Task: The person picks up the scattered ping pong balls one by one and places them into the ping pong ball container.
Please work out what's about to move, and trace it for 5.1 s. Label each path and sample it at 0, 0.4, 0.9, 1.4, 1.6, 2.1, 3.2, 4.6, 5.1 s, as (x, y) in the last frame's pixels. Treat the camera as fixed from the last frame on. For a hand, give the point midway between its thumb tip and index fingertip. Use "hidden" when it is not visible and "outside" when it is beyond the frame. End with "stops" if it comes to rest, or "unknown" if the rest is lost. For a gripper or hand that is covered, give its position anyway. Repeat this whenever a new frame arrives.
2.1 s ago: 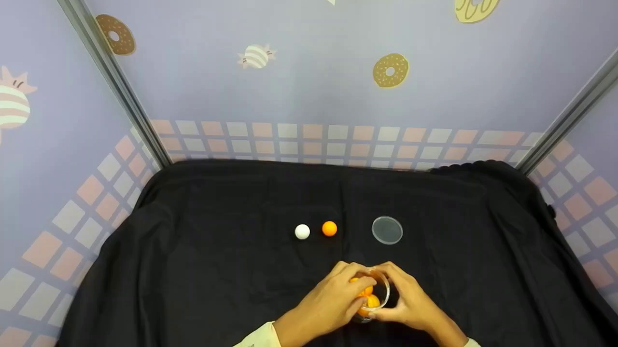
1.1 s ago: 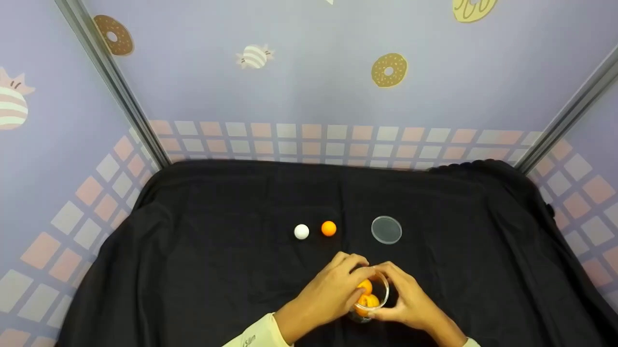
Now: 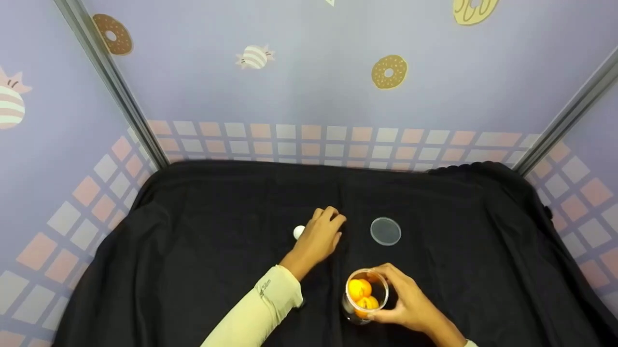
orange ping pong ball: hidden hidden hidden hidden hidden (347, 241) (363, 269) (370, 280) (371, 284)
left hand: (340, 221) (332, 226) (330, 233) (332, 233) (337, 232) (350, 235) (368, 269) (375, 284) (376, 285)

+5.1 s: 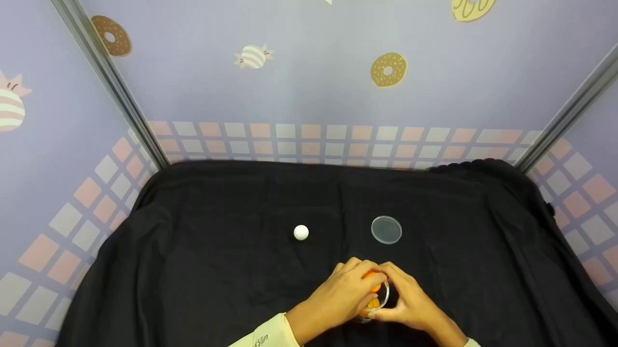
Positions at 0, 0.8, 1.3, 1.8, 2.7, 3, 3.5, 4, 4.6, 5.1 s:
white ping pong ball: (301, 232) (301, 232) (301, 232) hidden hidden hidden hidden hidden hidden (374, 286)
left hand: (376, 283) (374, 272) (351, 241) (325, 227) (305, 231) (301, 232) (310, 233) (345, 238) (381, 274) (381, 291)

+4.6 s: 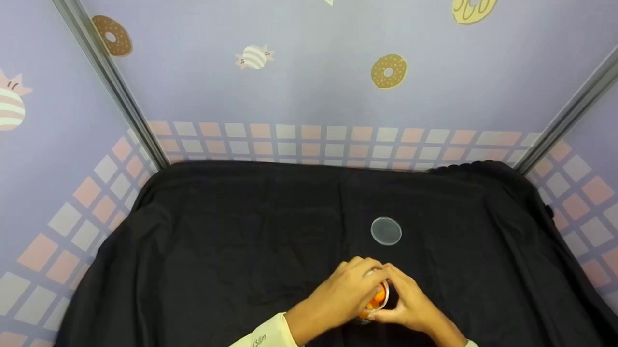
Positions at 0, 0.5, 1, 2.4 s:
left hand: (380, 275) (381, 292) stops

